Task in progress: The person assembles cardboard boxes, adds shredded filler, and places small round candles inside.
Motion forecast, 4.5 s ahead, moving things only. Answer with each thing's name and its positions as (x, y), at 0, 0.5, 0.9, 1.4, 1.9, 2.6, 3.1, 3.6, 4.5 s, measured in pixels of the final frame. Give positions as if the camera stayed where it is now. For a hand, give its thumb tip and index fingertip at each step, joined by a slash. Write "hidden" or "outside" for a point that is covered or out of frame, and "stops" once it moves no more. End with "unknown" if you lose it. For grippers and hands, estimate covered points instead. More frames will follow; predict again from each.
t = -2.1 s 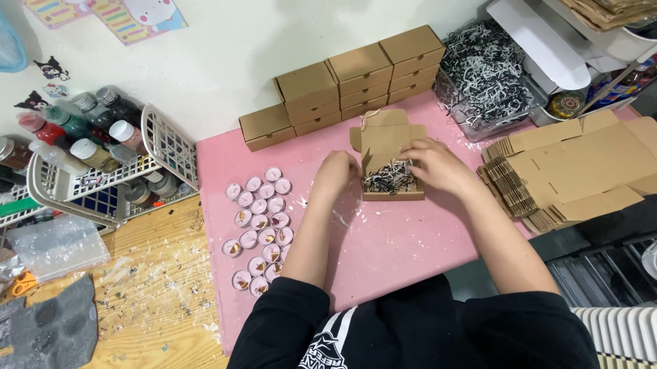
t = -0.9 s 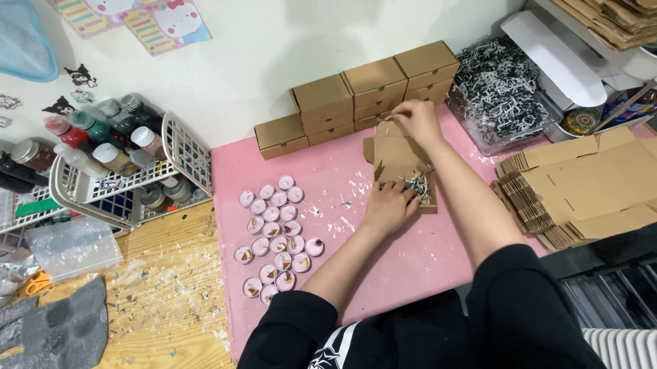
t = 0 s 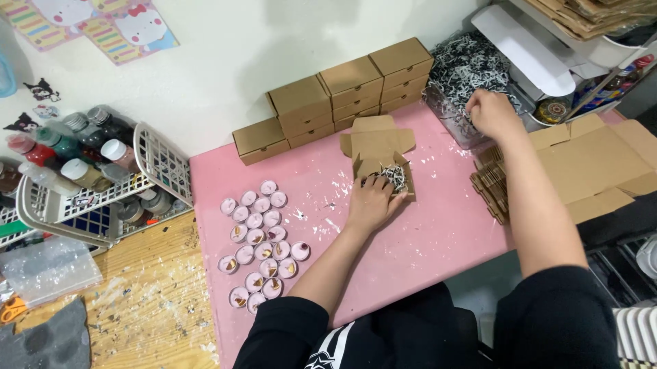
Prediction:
small clear plastic bag: hidden hidden (464, 122) (461, 126) (461, 124) (468, 114) (472, 114) (377, 149) (372, 194)
clump of black and white shredded paper: (391, 178) (394, 170) (395, 170) (397, 174) (403, 172) (402, 193) (403, 193) (386, 199) (386, 199)
left hand: (405, 195)/(389, 192) (402, 192)/(389, 184) (400, 189)/(390, 174) (395, 186)/(388, 188) (395, 180)/(391, 177) (400, 171)/(394, 156) (391, 166)/(390, 159) (354, 151)/(351, 143) (373, 182)/(368, 173)
right hand: (475, 104)/(467, 106) (456, 126)/(465, 109) (469, 115)/(463, 109) (468, 124)/(464, 119) (465, 125)/(469, 115) (477, 114)/(494, 115) (485, 99)/(488, 105) (394, 153)/(392, 150) (384, 181)/(382, 171)

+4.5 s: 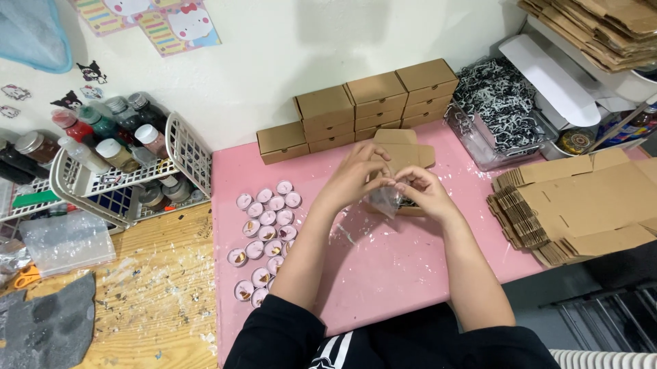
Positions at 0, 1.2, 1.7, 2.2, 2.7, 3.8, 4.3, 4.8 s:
small clear plastic bag: (385, 198) (347, 153) (340, 147) (346, 196) (370, 218) (373, 239) (377, 235) (393, 188)
round pink tealight candle: (287, 249) (287, 249) (317, 247) (363, 195) (395, 173) hidden (384, 220) (394, 189)
left hand: (388, 186)/(383, 177) (346, 156)/(338, 153) (335, 148)/(331, 141) (353, 166)/(349, 165) (377, 195)/(379, 195) (383, 211)/(385, 212) (387, 206)/(390, 206) (388, 172)/(388, 170)
right hand: (398, 187)/(397, 177) (380, 204)/(379, 203) (331, 263)/(322, 235) (369, 214)/(365, 189) (401, 187)/(404, 162) (397, 213)/(383, 203) (396, 212)/(384, 207) (409, 189)/(404, 166)

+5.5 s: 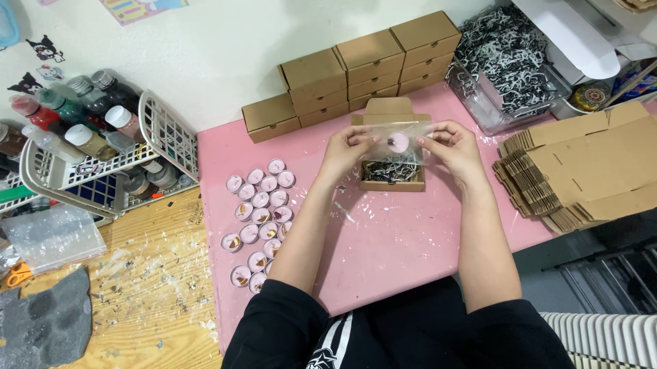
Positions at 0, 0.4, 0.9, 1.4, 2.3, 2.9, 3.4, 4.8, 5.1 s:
brown cardboard mailer box: (392, 159) (392, 159) (392, 159) (392, 162) (407, 152) (409, 144) (401, 138) (396, 146) (395, 146)
small clear plastic bag: (395, 144) (395, 153) (393, 170) (395, 171) (408, 159) (403, 147) (394, 146) hidden hidden
round pink tealight candle: (397, 142) (393, 152) (391, 169) (393, 171) (411, 159) (407, 148) (398, 145) hidden hidden
clump of black and white shredded paper: (390, 171) (390, 171) (390, 171) (390, 171) (417, 165) (421, 149) (412, 147) hidden hidden
left hand: (373, 140)/(372, 129) (372, 143)/(368, 144) (373, 163)/(362, 163) (382, 178)/(361, 145) (407, 185)/(385, 131) (399, 169)/(357, 126) (395, 167)/(361, 124) (381, 147)/(369, 133) (380, 147)/(369, 135)
right hand: (422, 141)/(425, 129) (426, 142)/(424, 142) (415, 161)/(422, 156) (416, 156)/(422, 146) (438, 130)/(427, 137) (443, 130)/(450, 110) (424, 139)/(426, 121) (412, 150)/(413, 130) (419, 140)/(414, 136)

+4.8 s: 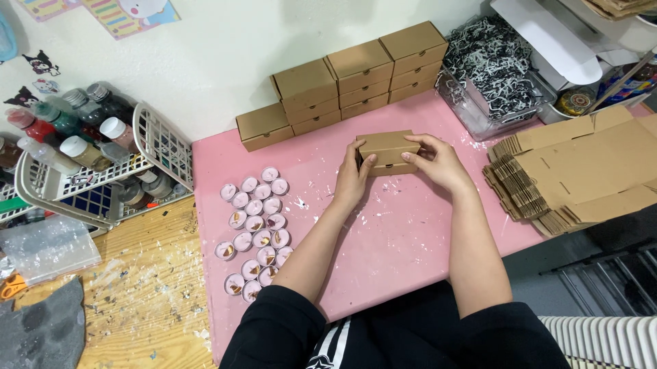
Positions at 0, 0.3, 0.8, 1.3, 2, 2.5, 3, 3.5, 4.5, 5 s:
brown cardboard mailer box: (388, 153) (387, 152) (385, 148) (387, 141) (292, 122) (262, 117) stops
brown cardboard mailer box: (584, 163) (584, 163) (584, 163) (584, 163) (584, 163) (584, 163) (584, 163) (584, 163) (584, 163) (602, 156)
left hand: (374, 154)/(362, 141) (373, 154)/(363, 143) (366, 155)/(365, 144) (375, 157)/(354, 131) (297, 151)/(253, 108) (264, 134)/(223, 101) (270, 129)/(225, 106) (383, 130)/(381, 114) (448, 183)/(454, 171) (503, 193)/(516, 155)
right hand: (404, 157)/(405, 138) (411, 147)/(406, 143) (409, 155)/(405, 142) (419, 147)/(421, 125) (371, 139)/(367, 128) (336, 122)/(332, 83) (341, 121)/(340, 79) (510, 91)/(533, 72) (515, 125)/(531, 107) (523, 159)/(522, 158)

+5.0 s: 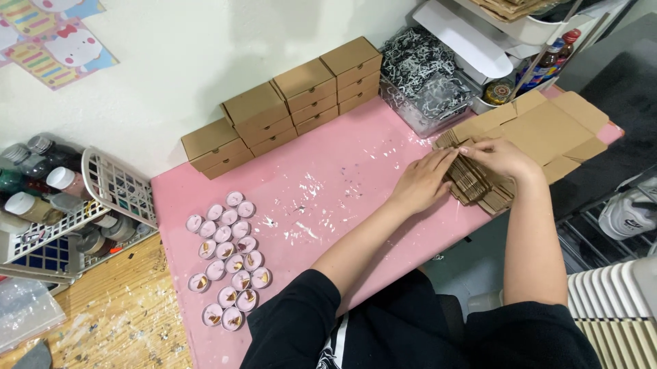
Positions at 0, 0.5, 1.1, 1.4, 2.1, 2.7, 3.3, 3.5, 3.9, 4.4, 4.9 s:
brown cardboard mailer box: (532, 138) (533, 140) (408, 129) (347, 175) (344, 192) (352, 198) (354, 189) (354, 186) (353, 187) (354, 185) (353, 180)
left hand: (450, 187)/(455, 150) (453, 185)/(462, 155) (358, 141)/(386, 136) (310, 162)/(321, 161) (329, 244)/(320, 174) (360, 223)/(329, 179) (353, 242)/(342, 188) (355, 221)/(334, 190) (354, 219)/(340, 213) (353, 219)/(340, 215) (348, 207)/(341, 192)
right hand: (465, 152)/(465, 150) (473, 149)/(471, 146) (418, 193)/(403, 182) (355, 231)/(340, 220) (388, 220)/(370, 164) (357, 224)/(343, 182) (357, 217)/(350, 180) (376, 170)/(354, 169) (363, 194)/(368, 193) (363, 223)/(373, 215) (369, 192)/(364, 169)

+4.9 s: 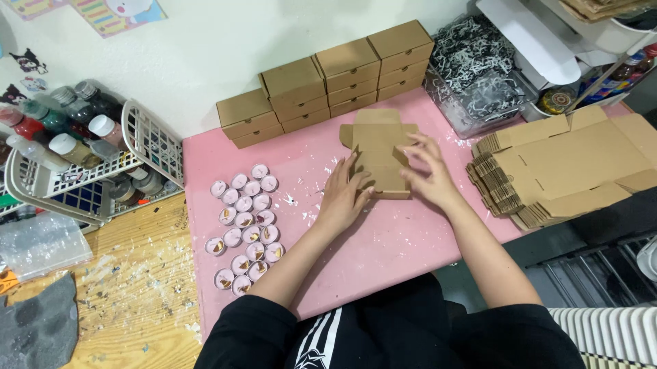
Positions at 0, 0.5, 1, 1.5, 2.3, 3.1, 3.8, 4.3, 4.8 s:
clump of black and white shredded paper: hidden hidden (473, 100) (494, 59) (463, 69) (385, 140) (384, 177) stops
left hand: (373, 192)/(368, 176) (428, 154)/(426, 142) (468, 114)/(465, 90) (464, 105)/(462, 98) (431, 55)/(432, 47) (375, 141)/(376, 127) (378, 192)/(375, 178) (368, 179)/(367, 171) (365, 180)/(363, 183)
right hand: (396, 180)/(395, 156) (500, 93)/(515, 73) (482, 118)/(481, 98) (515, 52)/(515, 45) (500, 100)/(501, 86) (400, 152)/(396, 142) (402, 177)/(406, 166) (394, 169)/(393, 169) (401, 183)/(391, 183)

